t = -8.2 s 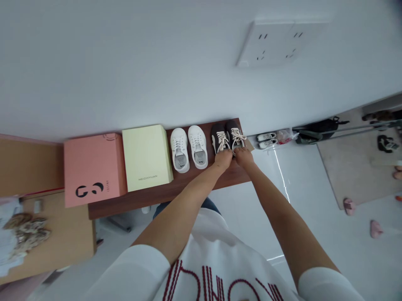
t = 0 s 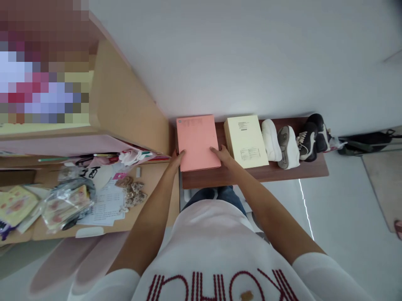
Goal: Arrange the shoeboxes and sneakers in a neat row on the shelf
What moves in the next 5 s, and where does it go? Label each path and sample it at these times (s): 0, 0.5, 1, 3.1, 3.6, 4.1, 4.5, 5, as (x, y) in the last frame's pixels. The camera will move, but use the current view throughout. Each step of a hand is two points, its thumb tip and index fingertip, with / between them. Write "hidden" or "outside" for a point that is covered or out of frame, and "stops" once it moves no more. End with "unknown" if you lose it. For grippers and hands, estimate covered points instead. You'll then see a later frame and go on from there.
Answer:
pink shoebox: (198, 143) (198, 143) (197, 147) (207, 147) (210, 147) (199, 144) stops
right hand: (210, 148)/(221, 144) (207, 150)/(213, 148) (206, 156)/(210, 155) (217, 158)/(224, 144) (222, 159)/(227, 145) (213, 156)/(217, 143) stops

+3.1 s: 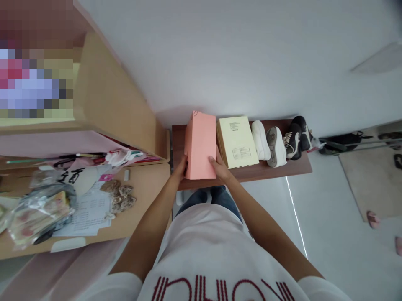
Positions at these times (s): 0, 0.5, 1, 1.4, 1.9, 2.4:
pink shoebox: (200, 146) (203, 147) (193, 144) stops
right hand: (210, 157)/(217, 144) (215, 158)/(219, 144) (206, 156)/(210, 143) (206, 157)/(209, 146) (207, 156)/(209, 146) (244, 147)/(249, 139)

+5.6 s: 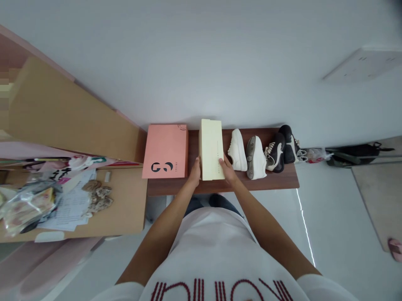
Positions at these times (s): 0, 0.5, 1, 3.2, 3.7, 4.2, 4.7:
pale yellow shoebox: hidden (218, 149) (211, 148) (205, 149) stops
white sneaker: (256, 157) (256, 157) (256, 157) (255, 157) (256, 157) (256, 155) (256, 146)

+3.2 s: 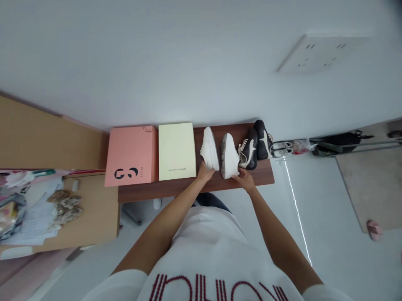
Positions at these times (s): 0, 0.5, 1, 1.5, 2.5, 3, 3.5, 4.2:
white sneaker: (229, 156) (230, 156) (228, 154) (227, 146) (223, 146) stops
left hand: (213, 170)/(205, 162) (214, 170)/(210, 166) (215, 170)/(215, 165) (214, 165)/(216, 162) (212, 166)/(213, 162) (235, 167)/(235, 165) (248, 170)/(245, 165) (254, 163)/(253, 161)
right hand: (232, 176)/(236, 170) (229, 177)/(231, 172) (229, 174)/(232, 171) (223, 165)/(224, 161) (221, 166)/(221, 162) (242, 159)/(242, 154) (258, 158)/(264, 153) (263, 160)/(264, 154)

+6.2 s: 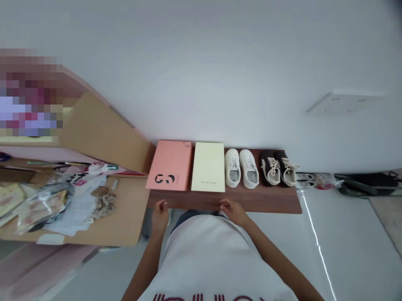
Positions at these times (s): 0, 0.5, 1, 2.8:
pink shoebox: (170, 165) (171, 167) (156, 165) (171, 168)
left hand: (166, 203)/(165, 201) (150, 170)/(161, 174) (136, 179)/(143, 176) (207, 179)/(202, 172)
right hand: (221, 207)/(219, 205) (174, 183)/(187, 175) (166, 178)/(166, 177) (216, 179)/(217, 172)

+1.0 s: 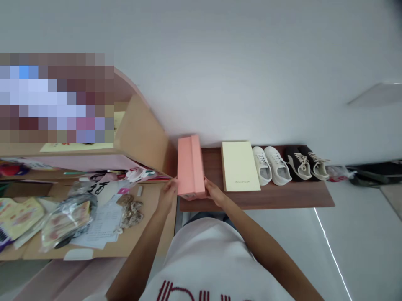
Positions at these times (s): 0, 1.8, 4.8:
pink shoebox: (191, 166) (202, 168) (202, 168)
left hand: (178, 181)/(179, 178) (247, 177)/(237, 170) (239, 269)/(248, 240)
right hand: (207, 178)/(201, 178) (258, 176)/(253, 170) (244, 188)/(244, 176)

